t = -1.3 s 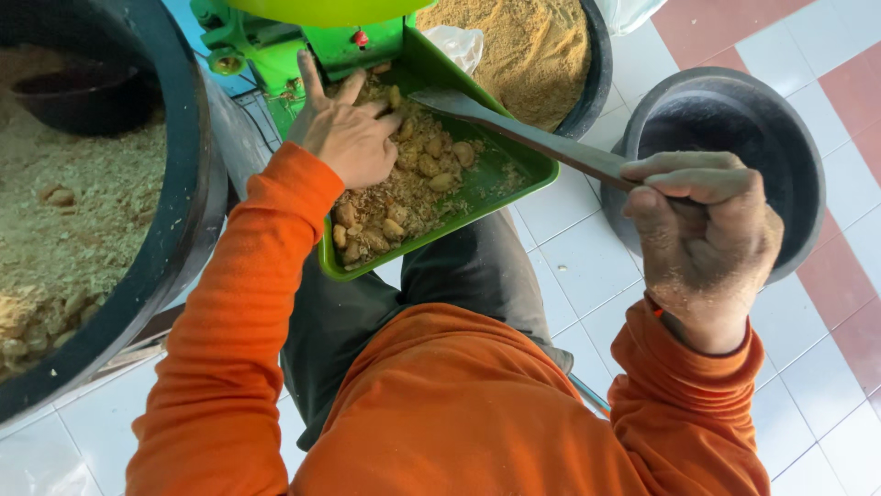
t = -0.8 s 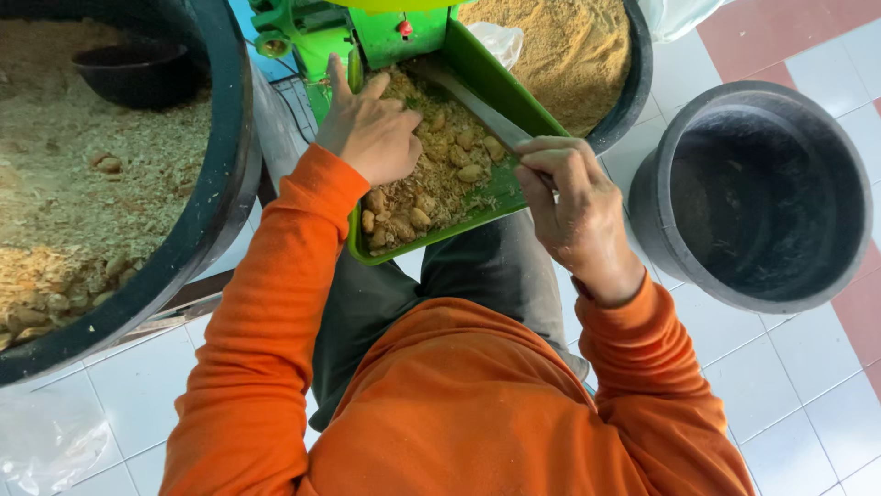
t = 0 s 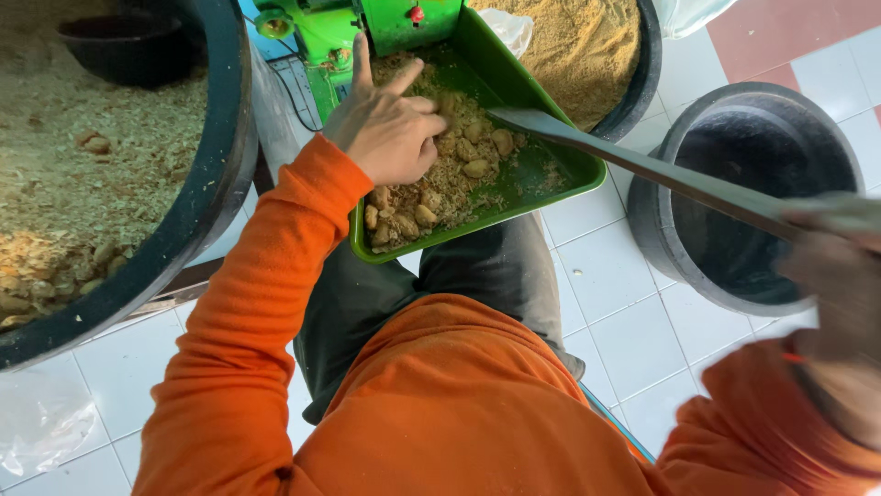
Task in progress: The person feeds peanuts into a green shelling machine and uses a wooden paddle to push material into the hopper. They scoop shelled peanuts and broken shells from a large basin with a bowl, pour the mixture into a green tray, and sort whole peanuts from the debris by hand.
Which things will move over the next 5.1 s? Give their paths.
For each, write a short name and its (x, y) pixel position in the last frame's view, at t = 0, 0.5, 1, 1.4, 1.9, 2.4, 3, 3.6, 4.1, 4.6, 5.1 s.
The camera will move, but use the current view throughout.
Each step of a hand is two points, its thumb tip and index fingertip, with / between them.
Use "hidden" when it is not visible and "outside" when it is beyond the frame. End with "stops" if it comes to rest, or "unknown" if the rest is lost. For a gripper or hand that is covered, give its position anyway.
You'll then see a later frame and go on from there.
wooden paddle: (647, 168) (552, 146) (491, 99) (476, 133) (497, 112) (514, 130) (494, 105) (581, 159) (493, 102) (516, 130) (486, 151)
left hand: (420, 136)/(430, 130) (419, 122)/(408, 113) (417, 129)/(398, 136) (415, 152)/(419, 134) (423, 148)/(413, 146) (424, 129)/(395, 148) (380, 202)/(379, 178) (393, 116)/(387, 128) (381, 122)/(375, 116) (383, 129)/(380, 138) (389, 149)/(387, 156)
right hand: (737, 248)/(767, 246) (602, 192)/(622, 192) (532, 150)/(542, 141) (533, 184)/(546, 178) (553, 167)/(564, 161) (570, 187)/(587, 183) (533, 157)/(543, 151) (658, 199)/(679, 198) (525, 152)/(534, 145) (602, 159)/(619, 158) (513, 197)/(528, 193)

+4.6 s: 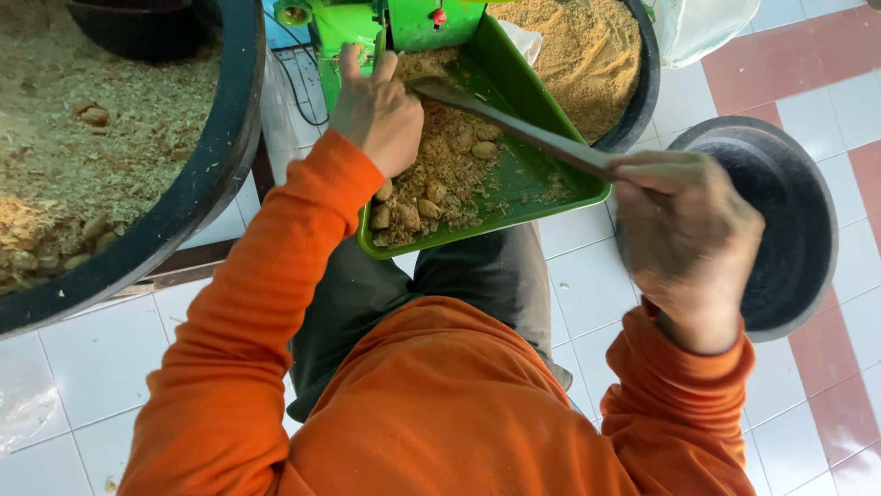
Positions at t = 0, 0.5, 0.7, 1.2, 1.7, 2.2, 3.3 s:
wooden paddle: (537, 136) (509, 154) (491, 126) (517, 153) (508, 120) (621, 226) (554, 125)
left hand: (393, 128)/(388, 137) (399, 148)/(396, 154) (398, 147)/(388, 156) (401, 146)/(396, 149) (394, 146)/(387, 142) (389, 125)/(383, 122) (413, 85)/(409, 89)
right hand: (619, 172)/(637, 172) (531, 202)/(548, 199) (515, 193)/(528, 187) (576, 217)/(597, 217) (551, 179)/(561, 176) (715, 297)/(734, 283) (603, 179)/(621, 177)

